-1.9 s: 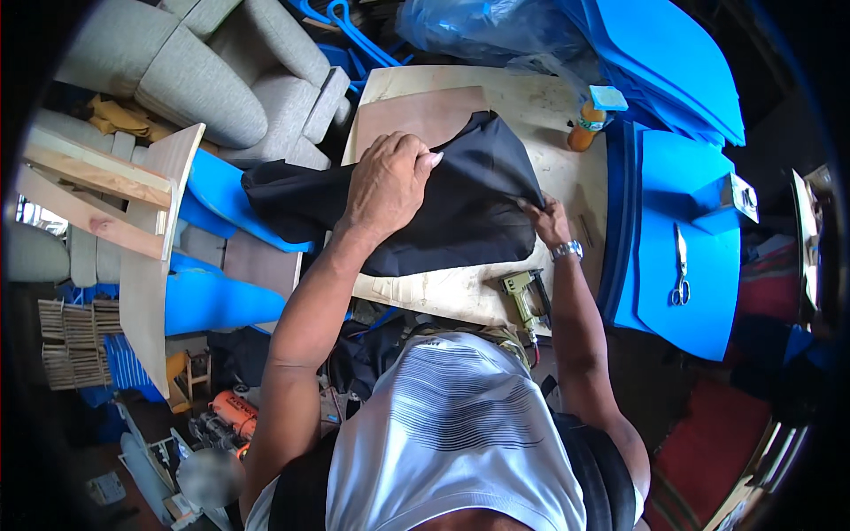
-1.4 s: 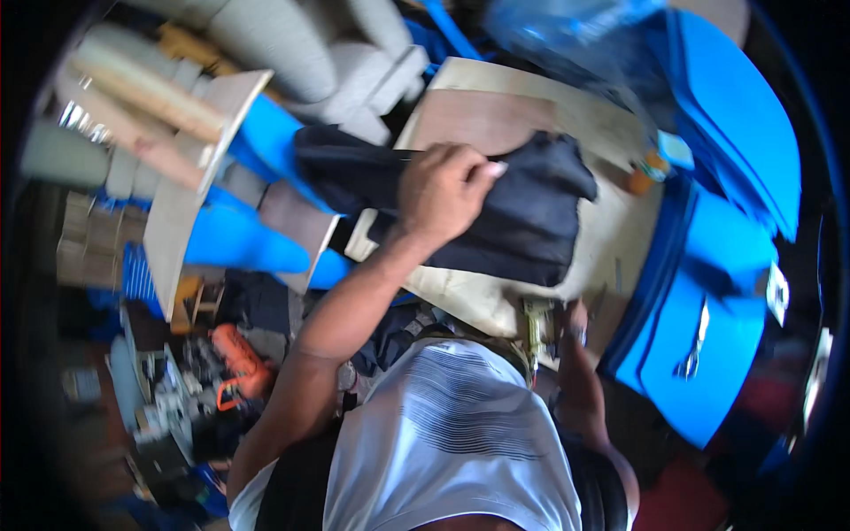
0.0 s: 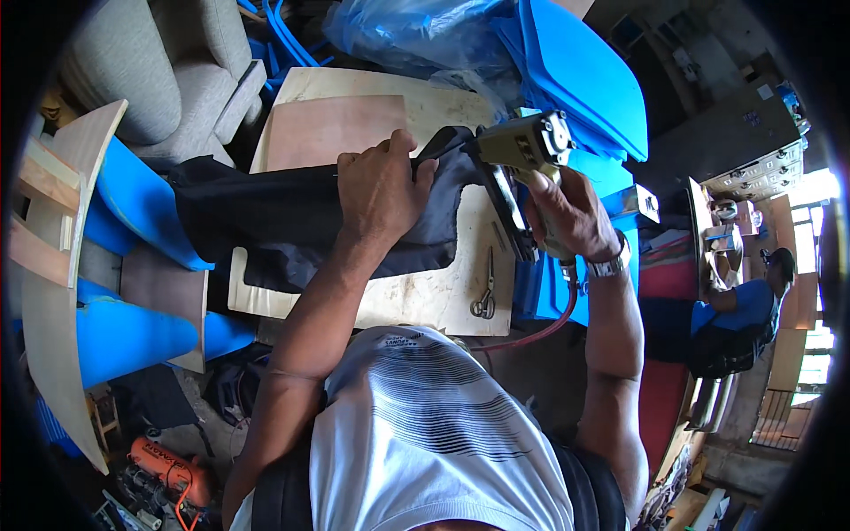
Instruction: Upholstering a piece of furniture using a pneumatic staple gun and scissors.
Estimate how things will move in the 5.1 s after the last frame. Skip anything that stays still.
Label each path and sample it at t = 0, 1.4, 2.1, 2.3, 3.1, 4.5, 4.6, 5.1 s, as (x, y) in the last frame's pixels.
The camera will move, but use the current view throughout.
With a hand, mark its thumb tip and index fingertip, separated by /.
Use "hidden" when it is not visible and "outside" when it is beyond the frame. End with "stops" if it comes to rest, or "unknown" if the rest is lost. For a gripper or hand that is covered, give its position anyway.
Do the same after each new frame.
black upholstery fabric: (319, 219) (330, 229) (332, 229) (324, 231) (237, 222) (258, 230) stops
plywood chair frame: (335, 139) (320, 139) (312, 137) (301, 133) (259, 145) (243, 149) (238, 149) (234, 149)
olive green pneumatic staple gun: (531, 173) (490, 190) (470, 193) (461, 197) (373, 201) (307, 217) (303, 214) (264, 214)
left hand: (427, 167)/(409, 150) (350, 183)/(339, 172) (347, 170)/(335, 164) (345, 171)/(338, 164) (325, 156)/(328, 148) (247, 178)/(234, 157) stops
right hand: (529, 175)/(528, 206) (485, 189)/(502, 231) (474, 197)/(486, 234) (465, 200)/(481, 239) (387, 207)/(418, 244) (339, 210)/(371, 252) (333, 207)/(367, 250) (291, 209)/(326, 243)

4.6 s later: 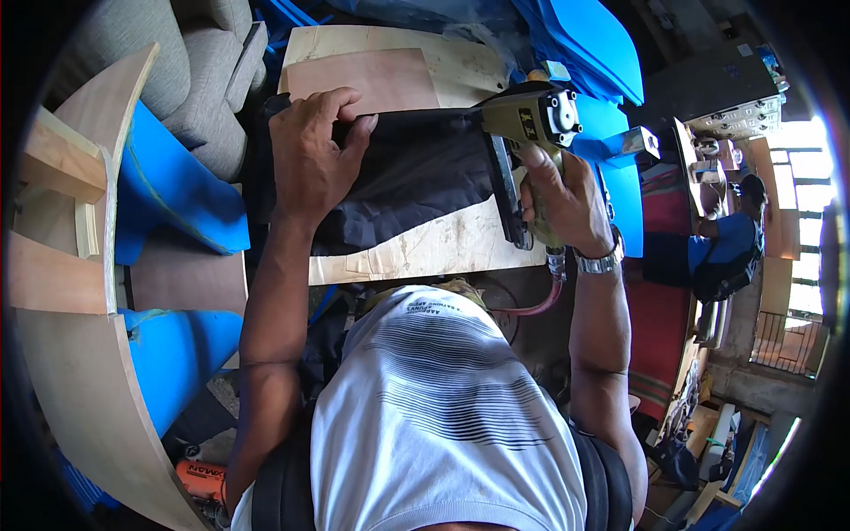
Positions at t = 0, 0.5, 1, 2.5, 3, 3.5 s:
black upholstery fabric: (392, 173) (390, 175) (362, 180) (350, 173) (389, 161) (489, 137)
plywood chair frame: (365, 86) (355, 87) (342, 91) (335, 92) (401, 77) (480, 77)
olive green pneumatic staple gun: (533, 149) (494, 146) (473, 144) (434, 204) (506, 264) (512, 227)
left hand: (373, 120)/(359, 95) (371, 119)/(357, 93) (315, 117)/(309, 107) (222, 111)/(289, 84) (517, 121)/(493, 89) (467, 145)/(433, 113)
right hand: (522, 145)/(525, 184) (485, 145)/(490, 180) (464, 147)/(477, 190) (434, 226)/(446, 232) (496, 278)/(496, 265) (503, 251)/(508, 231)

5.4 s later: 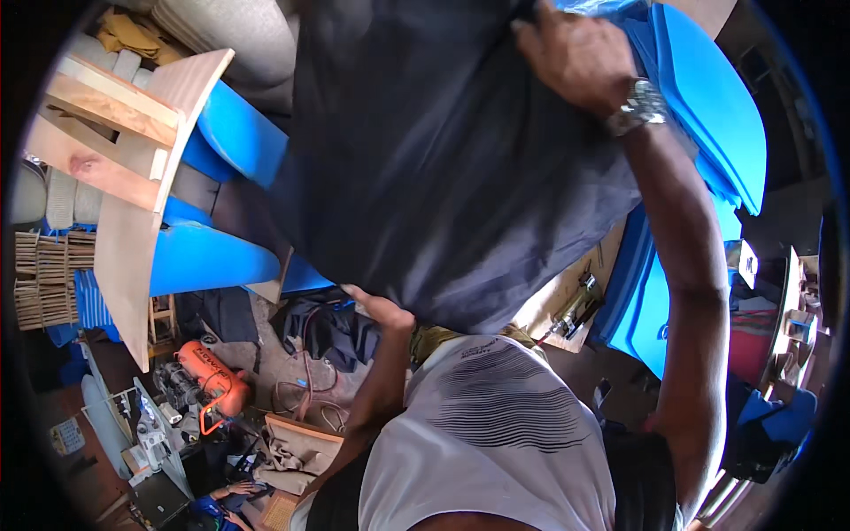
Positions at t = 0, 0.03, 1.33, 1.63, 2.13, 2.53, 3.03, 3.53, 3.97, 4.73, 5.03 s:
black upholstery fabric: (445, 166) (444, 168) (456, 193) (456, 176) (455, 193) (440, 192) (450, 188) (456, 181) (453, 174) (423, 186) (420, 198)
plywood chair frame: hidden hidden (478, 106) (475, 84) (464, 95) (516, 112) (417, 95) (477, 95) (479, 92) (420, 73) (414, 77)
olive green pneumatic staple gun: (575, 309) (575, 309) (575, 309) (575, 309) (575, 309) (575, 309) (575, 309) (575, 309) (597, 316) (341, 52) (352, 70)
left hand: (334, 281)/(348, 258) (350, 289)/(364, 271) (371, 133)/(370, 109) (362, 103)/(351, 99) (381, 69)/(372, 83) (400, 74)/(382, 87) (404, 78)/(395, 86) (401, 87)/(387, 94) (412, 86)/(399, 91) (435, 99)/(439, 92) (435, 103)/(446, 86)
right hand: (531, 33)/(557, 19) (504, 44)/(531, 28) (590, 159)/(586, 140) (581, 124)/(586, 124) (571, 119)/(572, 114) (587, 130)/(570, 111) (599, 125)/(597, 115) (573, 314)/(588, 318) (594, 324)/(598, 332) (395, 48)/(410, 86) (380, 63)/(403, 93)

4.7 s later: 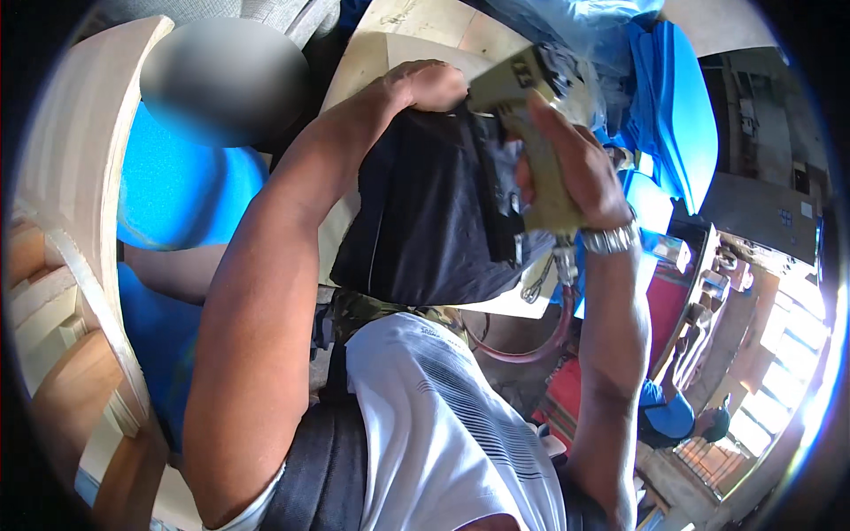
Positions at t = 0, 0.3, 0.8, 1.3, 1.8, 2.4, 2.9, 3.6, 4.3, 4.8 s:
black upholstery fabric: (432, 206) (420, 213) (459, 205) (507, 218) (512, 217) (520, 210) (503, 215) (487, 220) (500, 214) (507, 218)
plywood chair frame: (432, 53) (414, 52) (507, 96) (496, 93) (538, 109) (542, 102) (502, 99) (477, 96) (516, 98) (512, 96)
olive green pneumatic staple gun: (526, 133) (474, 123) (552, 338) (537, 329) (552, 311) (621, 259) (682, 202) (672, 203) (685, 295) (672, 223)
left hand: (451, 96)/(452, 83) (443, 94)/(455, 72) (460, 86)/(442, 80) (601, 160)/(565, 120) (579, 122)/(560, 109) (575, 132)/(561, 121) (580, 140)/(565, 133) (573, 143)/(562, 137) (580, 142)/(547, 126) (575, 143)/(551, 136)
right hand: (537, 101)/(516, 145) (467, 83)/(474, 128) (538, 328)/(527, 342) (508, 332)/(506, 340) (529, 312)/(521, 319) (593, 263)/(583, 264) (662, 191)/(635, 208) (643, 188)/(626, 215) (650, 278)/(632, 273) (657, 207)/(628, 221)

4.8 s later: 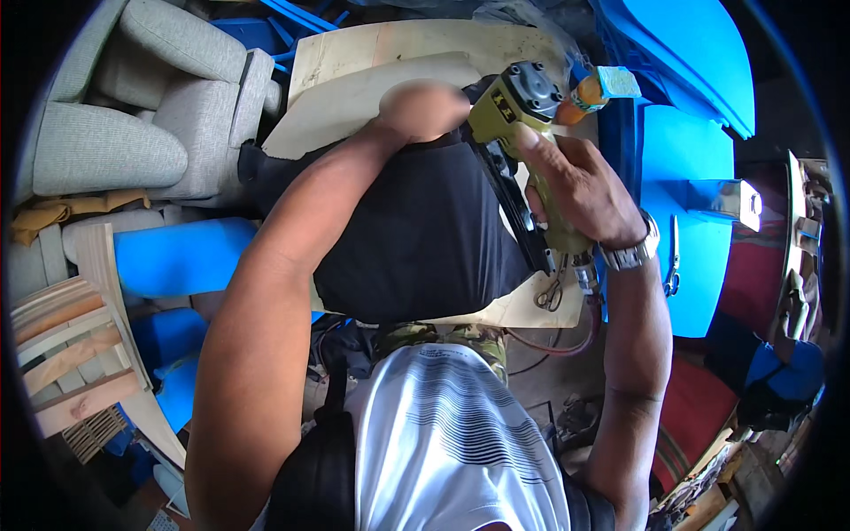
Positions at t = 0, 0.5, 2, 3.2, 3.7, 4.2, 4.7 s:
black upholstery fabric: (412, 226) (405, 229) (372, 232) (367, 230) (326, 237) stops
plywood chair frame: (352, 106) (356, 110) (338, 103) (341, 91) (315, 100) stops
olive green pneumatic staple gun: (525, 146) (480, 135) (436, 141) (363, 151) (335, 160) (306, 164) (275, 168)
left hand: (466, 106)/(445, 113) (475, 120)/(473, 124) (435, 126)/(408, 130) (411, 115)/(412, 112) (352, 130)/(350, 138) (355, 130)/(342, 133) (355, 115)/(354, 120)
right hand: (521, 132)/(525, 176) (471, 101)/(498, 153) (429, 102)/(464, 153) (346, 120)/(389, 167) (314, 123)/(367, 167) (283, 139)/(333, 166) (249, 149)/(298, 180)

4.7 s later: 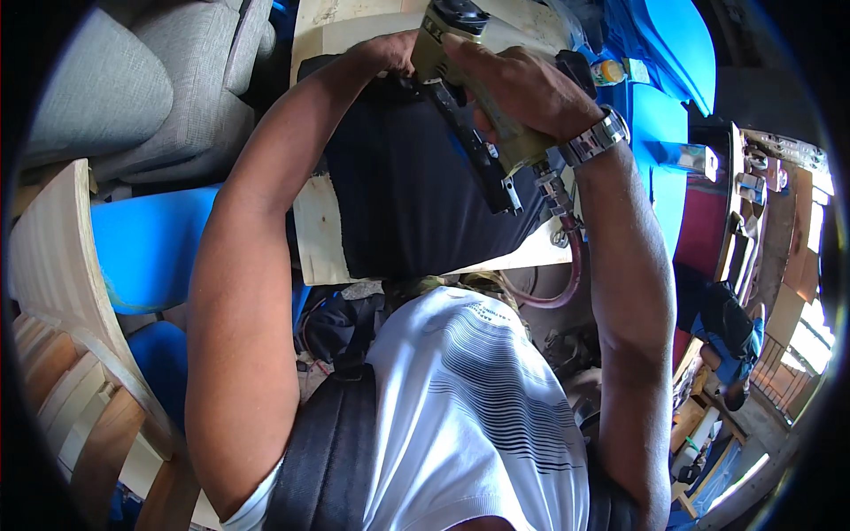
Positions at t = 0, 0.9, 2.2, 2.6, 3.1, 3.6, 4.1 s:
black upholstery fabric: (418, 179) (454, 152) (477, 157) (447, 156) (447, 156) (454, 149) (439, 151)
plywood chair frame: (379, 29) (440, 44) (463, 42) (451, 43) (451, 43) (447, 40) (449, 36)
olive green pneumatic staple gun: (465, 80) (546, 255) (544, 182) (541, 189) (558, 210) stops
left hand: (439, 53)/(434, 59) outside/(304, 7) (474, 178)/(461, 138) (384, 310)/(372, 300) (394, 176)/(351, 165) (346, 130)/(346, 117) (330, 155)/(356, 157)
right hand: (448, 46)/(469, 102) (530, 273)/(541, 285) (535, 193)/(545, 173) (529, 200)/(543, 183) (576, 215)/(577, 210) (547, 227)/(545, 221) (584, 139)/(562, 137)

